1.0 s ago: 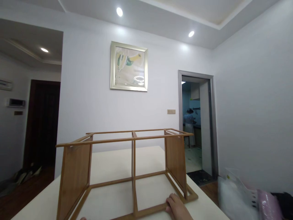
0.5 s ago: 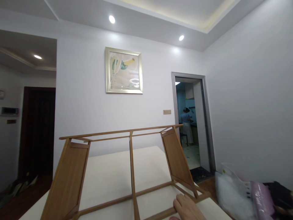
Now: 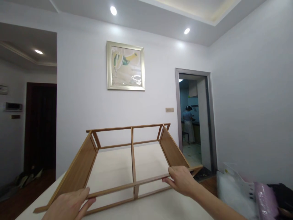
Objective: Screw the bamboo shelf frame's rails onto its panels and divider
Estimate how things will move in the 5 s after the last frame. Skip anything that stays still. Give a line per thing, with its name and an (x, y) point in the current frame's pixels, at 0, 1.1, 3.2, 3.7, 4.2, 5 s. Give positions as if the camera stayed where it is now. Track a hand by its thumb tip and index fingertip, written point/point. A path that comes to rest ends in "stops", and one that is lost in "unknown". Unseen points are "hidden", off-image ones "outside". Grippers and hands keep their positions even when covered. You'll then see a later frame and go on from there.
bamboo shelf frame: (133, 164) (134, 166) (134, 195) stops
small metal hex key: hidden hidden hidden outside outside (145, 189)
right hand: (164, 178)/(172, 178) (155, 158)/(162, 159) unknown

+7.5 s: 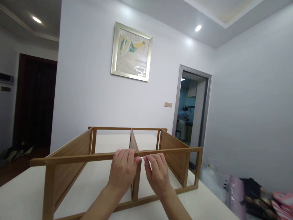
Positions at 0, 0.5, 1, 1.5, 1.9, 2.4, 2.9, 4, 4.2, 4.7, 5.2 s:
small metal hex key: (143, 158) (143, 158) (143, 158) (142, 158) (141, 157) (138, 163) (133, 202) (139, 202) (139, 200) (145, 194) (149, 189)
left hand: (140, 156)/(136, 154) (139, 157)/(136, 153) (139, 157)/(136, 154) (139, 157)/(136, 153) (137, 157)/(136, 152) (126, 200)/(132, 195) (127, 201)/(129, 206) (127, 199)/(130, 201) (128, 198)/(131, 201) (104, 169)/(105, 163) (60, 157)/(72, 154)
right hand: (147, 159)/(144, 158) (147, 160)/(144, 160) (147, 160)/(144, 160) (147, 160)/(144, 161) (146, 160)/(143, 157) (145, 168)/(139, 166) (141, 200)/(136, 200) (144, 201)/(142, 207) (144, 198)/(143, 206) (149, 192)/(147, 199) (151, 188)/(151, 195)

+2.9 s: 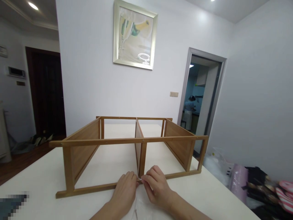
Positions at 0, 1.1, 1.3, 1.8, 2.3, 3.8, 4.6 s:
bamboo shelf frame: (139, 150) (140, 148) (140, 147) (140, 146) (136, 147) (129, 150) (127, 150)
small metal hex key: (140, 180) (145, 181) (146, 179) (151, 175) (155, 172) (79, 147) (71, 148)
left hand: (135, 180)/(137, 184) (135, 178)/(138, 180) (136, 178)/(138, 180) (113, 153)/(114, 147) (74, 141)/(84, 139) (81, 153)/(81, 143) (79, 152)/(80, 144)
right hand: (147, 179)/(143, 179) (150, 181)/(148, 185) (150, 178)/(149, 185) (154, 174)/(153, 179) (156, 171)/(157, 176) (84, 149)/(75, 152) (77, 151)/(73, 154)

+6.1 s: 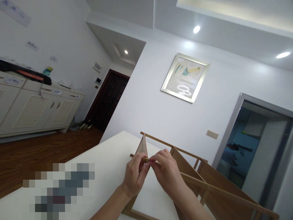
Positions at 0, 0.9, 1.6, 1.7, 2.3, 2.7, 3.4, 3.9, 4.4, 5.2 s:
bamboo shelf frame: (185, 185) (186, 186) (185, 185) (186, 185) (187, 186) (188, 188) hidden hidden (202, 192) (199, 188)
small metal hex key: (150, 162) (150, 165) (149, 165) (149, 166) (148, 165) (148, 165) (197, 185) (227, 198) (237, 215) outside
left hand: (146, 163)/(148, 158) (145, 163)/(147, 157) (145, 163)/(147, 156) (145, 163)/(147, 156) (144, 163)/(147, 156) (147, 166)/(138, 150) unknown
right hand: (153, 160)/(149, 162) (154, 167)/(151, 166) (153, 171)/(150, 172) (153, 170)/(150, 171) (153, 170)/(150, 165) (155, 168)/(151, 172) (202, 192)/(197, 191) (236, 207)/(228, 205) outside/(238, 219) outside

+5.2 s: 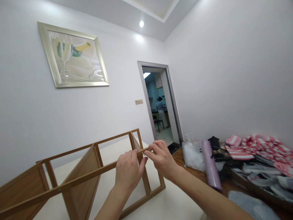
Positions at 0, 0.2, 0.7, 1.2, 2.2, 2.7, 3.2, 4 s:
bamboo shelf frame: (87, 180) (85, 181) (81, 184) (79, 185) (79, 186) (80, 185) stops
left hand: (143, 156)/(139, 154) (143, 154)/(138, 154) (142, 153)/(139, 154) (143, 153)/(139, 155) (141, 153)/(139, 156) (141, 153)/(139, 156) (142, 153)/(138, 156) (141, 177)/(145, 171)

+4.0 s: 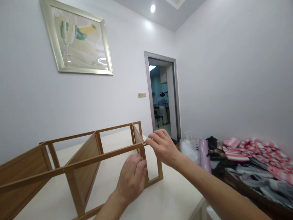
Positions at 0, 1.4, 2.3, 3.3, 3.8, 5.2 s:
small metal hex key: (145, 144) (151, 178) (150, 176) (152, 178) (150, 179) (147, 180)
left hand: (141, 166)/(146, 161) (139, 181)/(143, 184) (147, 184)/(147, 183) (148, 183)/(147, 178) stops
right hand: (151, 142)/(146, 143) (157, 177)/(153, 180) (156, 177)/(153, 178) (157, 180)/(152, 177) (157, 180)/(151, 179) (152, 184)/(146, 179)

